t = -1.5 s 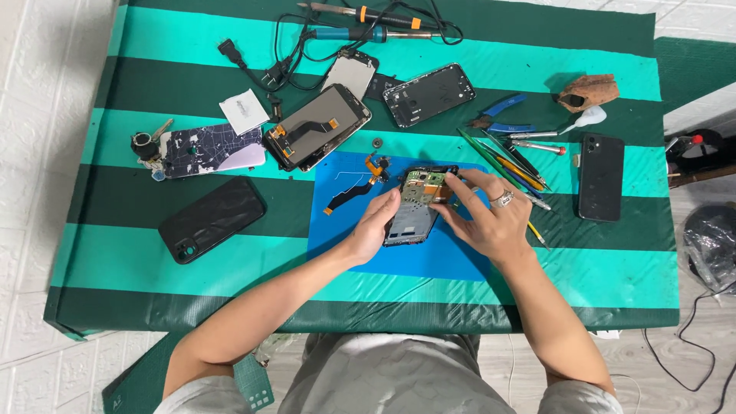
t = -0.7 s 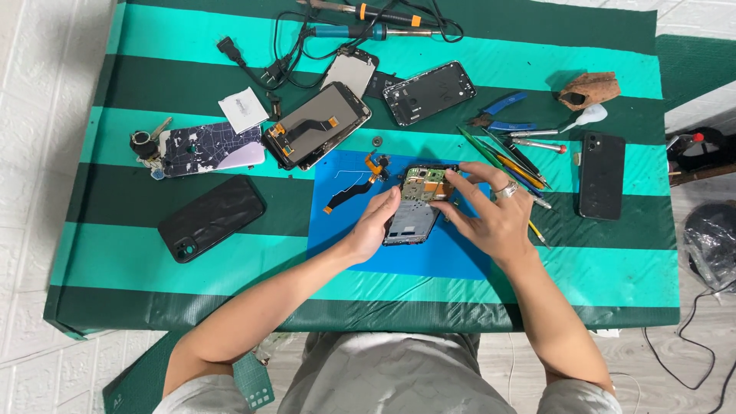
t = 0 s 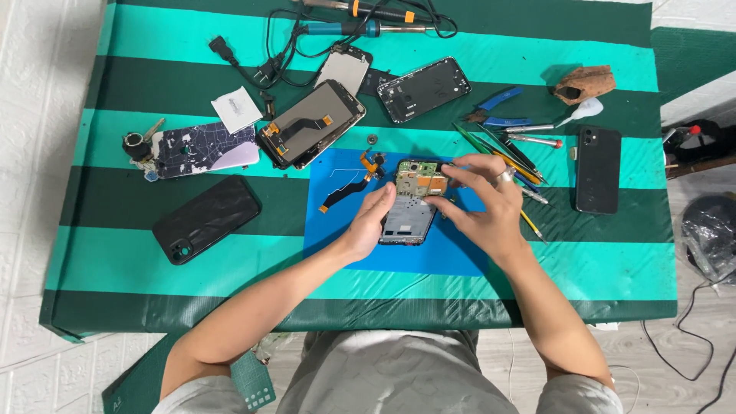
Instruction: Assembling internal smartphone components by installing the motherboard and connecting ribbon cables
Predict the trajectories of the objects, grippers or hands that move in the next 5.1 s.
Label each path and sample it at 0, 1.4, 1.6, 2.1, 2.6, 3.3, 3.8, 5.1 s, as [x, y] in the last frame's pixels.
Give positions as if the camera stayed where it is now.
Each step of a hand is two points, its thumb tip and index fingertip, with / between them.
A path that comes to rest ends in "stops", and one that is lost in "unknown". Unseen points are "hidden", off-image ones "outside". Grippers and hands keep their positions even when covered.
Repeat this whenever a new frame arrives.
open smartphone frame: [411, 209] [411, 212] [412, 214] [415, 224] [413, 230] [417, 223] [418, 223] [422, 226]
green motherboard: [421, 181] [419, 179] [420, 181] [422, 192] [420, 198] [426, 189] [428, 190] [431, 198]
left hand: [394, 192]/[407, 176] [391, 184]/[406, 166] [397, 187]/[409, 164] [400, 195]/[417, 173] [399, 193]/[415, 175] [411, 198]/[417, 180] [410, 202]/[417, 183] [405, 209]/[417, 188]
right hand: [433, 193]/[443, 168] [435, 192]/[439, 165] [438, 194]/[441, 180] [432, 202]/[433, 194] [432, 205]/[434, 202] [425, 212]/[430, 175] [424, 213]/[431, 175] [435, 204]/[438, 209]

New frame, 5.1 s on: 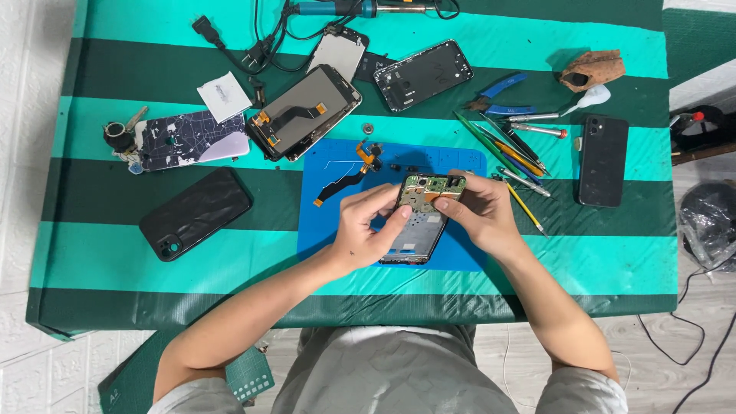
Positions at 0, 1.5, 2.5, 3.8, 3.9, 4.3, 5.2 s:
green motherboard: [430, 193] [415, 202] [414, 198] [423, 174] [425, 175] [426, 181] [417, 179]
left hand: [403, 205]/[415, 182] [389, 189]/[400, 184] [380, 188]/[388, 191] [399, 186]/[412, 181] [404, 186]/[415, 180] [402, 194]/[412, 191] [396, 187]/[405, 189]
right hand: [434, 198]/[437, 204] [439, 194]/[429, 203] [435, 201]/[440, 214] [436, 189]/[427, 170] [436, 190]/[427, 171] [438, 186]/[428, 183] [431, 196]/[435, 197]

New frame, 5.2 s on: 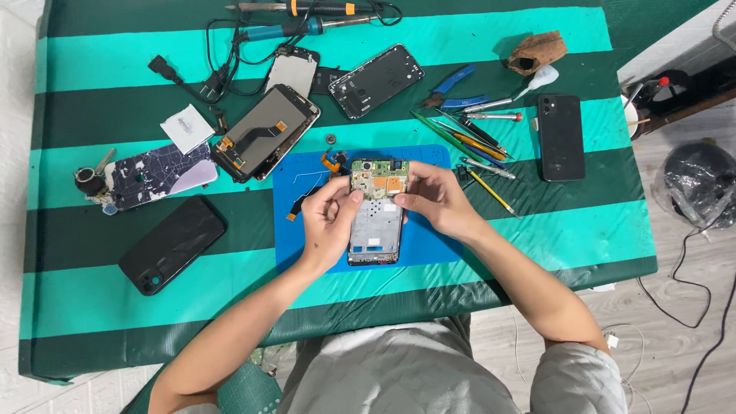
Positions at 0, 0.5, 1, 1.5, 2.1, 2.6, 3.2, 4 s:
open smartphone frame: [376, 215] [380, 219] [377, 225] [370, 236] [373, 220] stops
green motherboard: [378, 179] [381, 184] [385, 194] [383, 208] [388, 189] [385, 184] stops
right hand: [395, 194]/[399, 194] [395, 191]/[394, 196] [394, 188]/[392, 199] [385, 196]/[379, 200] [404, 180]/[396, 178] [394, 203]/[387, 171] [392, 208]/[380, 167] [390, 199]/[384, 171]

